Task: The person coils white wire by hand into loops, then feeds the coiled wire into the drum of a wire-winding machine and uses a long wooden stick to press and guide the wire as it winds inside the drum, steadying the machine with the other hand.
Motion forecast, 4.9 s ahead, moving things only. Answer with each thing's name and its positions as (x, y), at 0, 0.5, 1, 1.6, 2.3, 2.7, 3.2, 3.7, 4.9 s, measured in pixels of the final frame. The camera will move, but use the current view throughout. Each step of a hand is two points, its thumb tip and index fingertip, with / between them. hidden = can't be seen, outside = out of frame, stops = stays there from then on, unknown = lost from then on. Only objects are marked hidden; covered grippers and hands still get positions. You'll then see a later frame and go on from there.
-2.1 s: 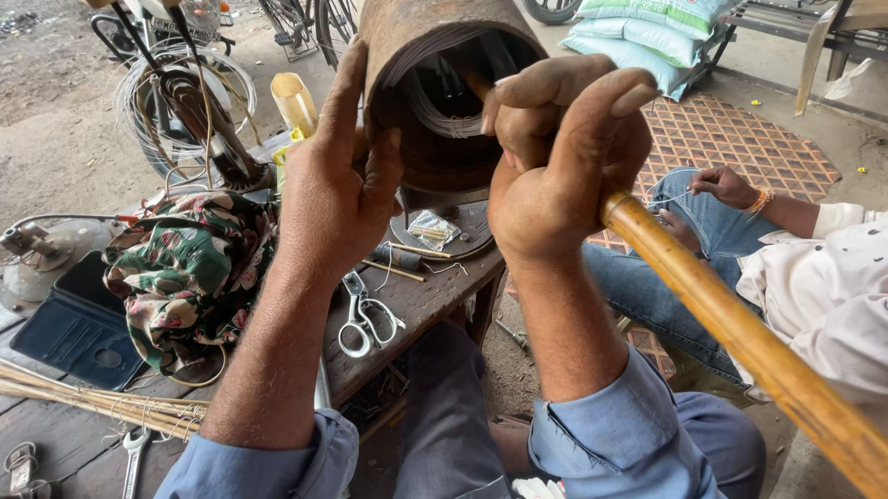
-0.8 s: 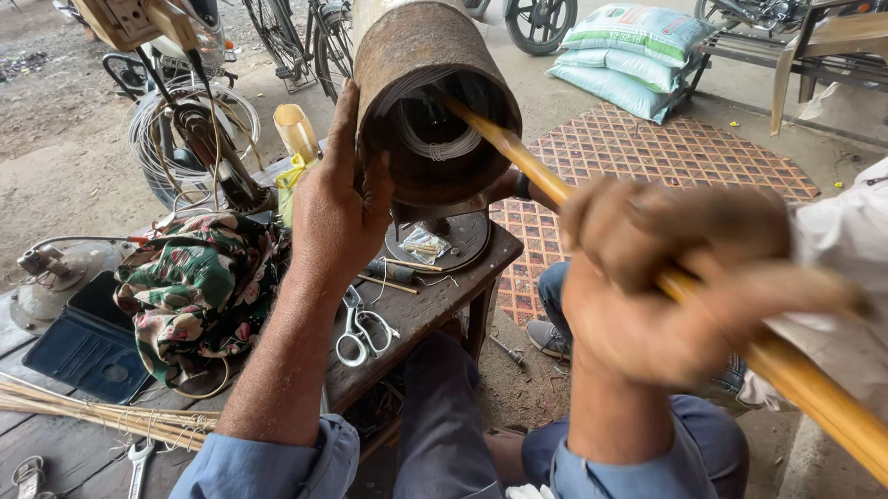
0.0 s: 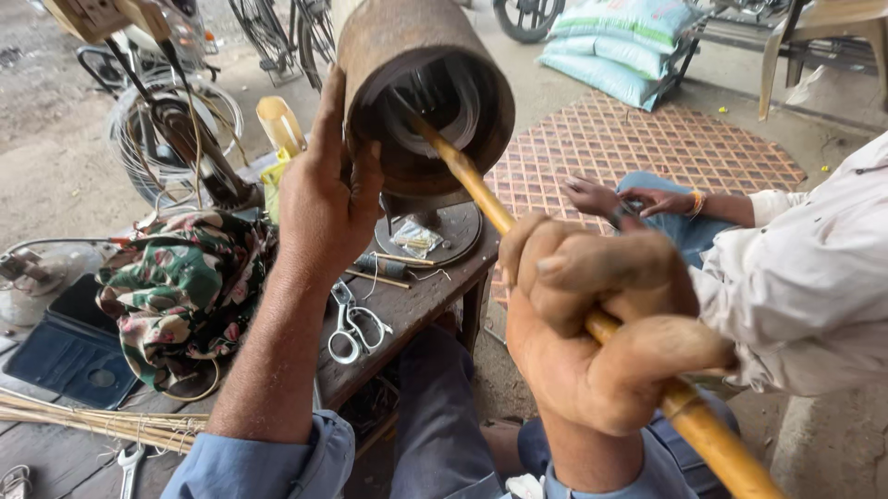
long bamboo stick: (652, 374) (652, 268) (468, 323) (307, 232) (349, 276) stops
left hand: (369, 148)/(327, 76) (380, 229)/(349, 184) (354, 279)/(366, 266) (360, 242)/(369, 220) (360, 107)/(377, 18) (395, 167)/(418, 109) (431, 159)/(415, 114) (432, 148)/(405, 145) (401, 163)/(419, 127)
right hand: (697, 336)/(548, 282) outside/(858, 393) (556, 376)/(524, 333) (387, 327)/(380, 282) (483, 145)/(456, 125) (480, 143)/(489, 139) (483, 143)/(504, 140) (473, 146)/(499, 144) (474, 151)/(478, 140)

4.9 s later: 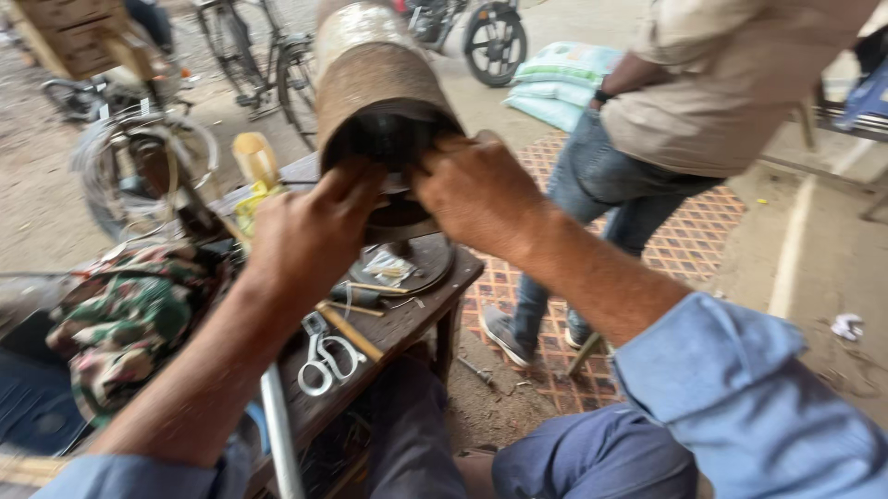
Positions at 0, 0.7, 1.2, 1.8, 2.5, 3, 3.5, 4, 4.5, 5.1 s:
short piece of white string: hidden (375, 206) (379, 200) (383, 193) (382, 185) (428, 236) (279, 248) hidden hidden hidden
left hand: (359, 201)/(376, 168) (355, 255)/(367, 240) (369, 179)/(365, 160) (366, 218)/(383, 205) (364, 216)/(374, 192) (391, 307)/(414, 294) (262, 260)/(267, 256) (301, 224)/(263, 174) (361, 196)/(312, 125) (380, 220)/(384, 163)
right hand: (429, 189)/(433, 180) (419, 185)/(415, 169) (411, 198)/(403, 163) (416, 195)/(397, 139) (424, 185)/(405, 134) (425, 191)/(400, 150) (459, 230)/(454, 210) (561, 171)/(592, 116) (549, 242)/(558, 219) (446, 188)/(431, 173)

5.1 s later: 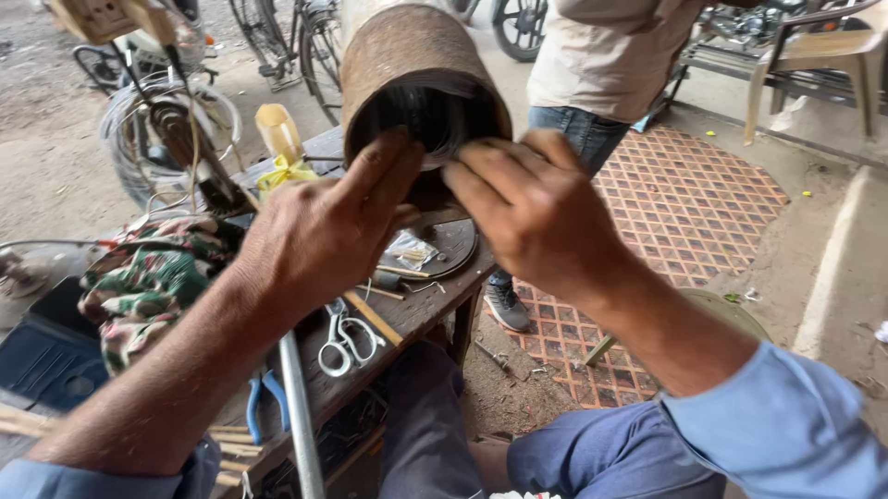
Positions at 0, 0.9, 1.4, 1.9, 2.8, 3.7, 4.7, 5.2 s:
left hand: (401, 213)/(407, 151) (387, 184)/(392, 171) (379, 184)/(389, 182) (396, 178)/(382, 119) (380, 147)/(364, 15) (389, 144)/(376, 23) (407, 152)/(393, 14) (399, 157)/(384, 21)
right hand: (474, 181)/(458, 164) (458, 178)/(461, 177) (457, 168)/(459, 169) (452, 199)/(451, 170) (442, 172)/(447, 164) (466, 167)/(462, 165) (460, 174)/(458, 180) (449, 173)/(445, 175)

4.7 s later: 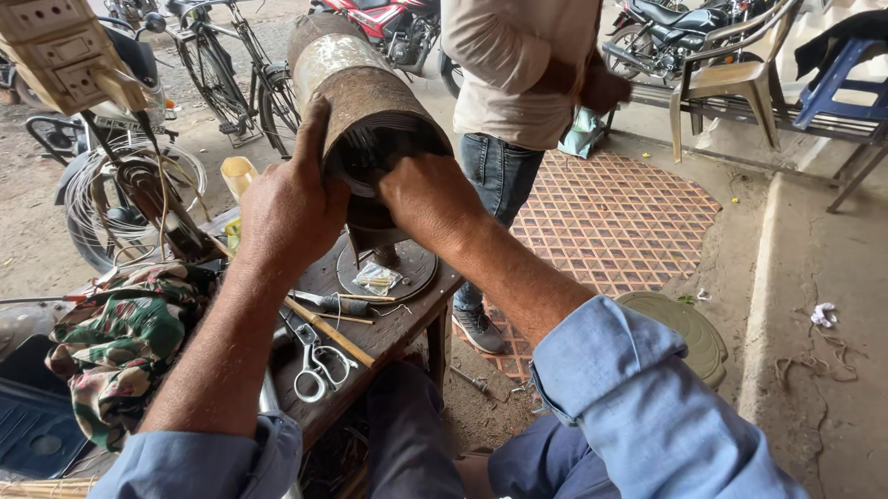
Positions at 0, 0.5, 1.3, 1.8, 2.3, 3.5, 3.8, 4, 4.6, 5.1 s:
rusty metal drum with wire windings on swivel stand: (361, 107) (361, 107) (328, 108) (342, 90) (356, 96) (344, 89) stops
left hand: (343, 175)/(319, 71) (337, 179)/(312, 76) (201, 106)/(157, 50) (383, 92)/(288, 32) (341, 87)/(315, 81) (321, 153)/(307, 167) (323, 106)/(307, 76) (336, 83)/(315, 57) (344, 95)/(329, 83) (345, 180)/(340, 137)
right hand: (392, 191)/(392, 197) (384, 192)/(381, 195) (528, 278)/(531, 274) (466, 192)/(487, 140) (416, 251)/(433, 202) (331, 161)/(338, 160) (322, 151)/(319, 146) (323, 150)/(320, 141) (358, 165)/(358, 164) (382, 165)/(375, 140)

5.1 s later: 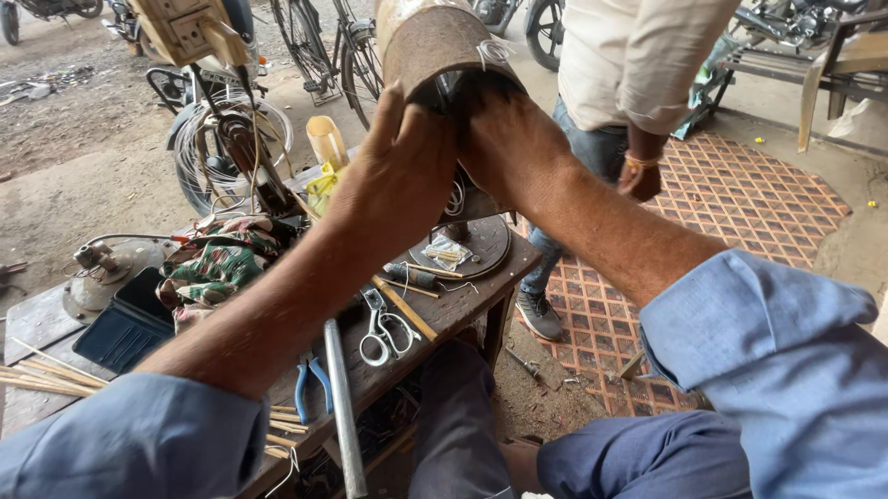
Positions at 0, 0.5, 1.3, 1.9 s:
left hand: (435, 160)/(436, 111) (444, 147)/(440, 98) (435, 176)/(424, 130) (423, 167)/(411, 162)
right hand: (473, 143)/(469, 114) (469, 146)/(460, 120) (434, 131)/(427, 105) (444, 118)/(433, 120)

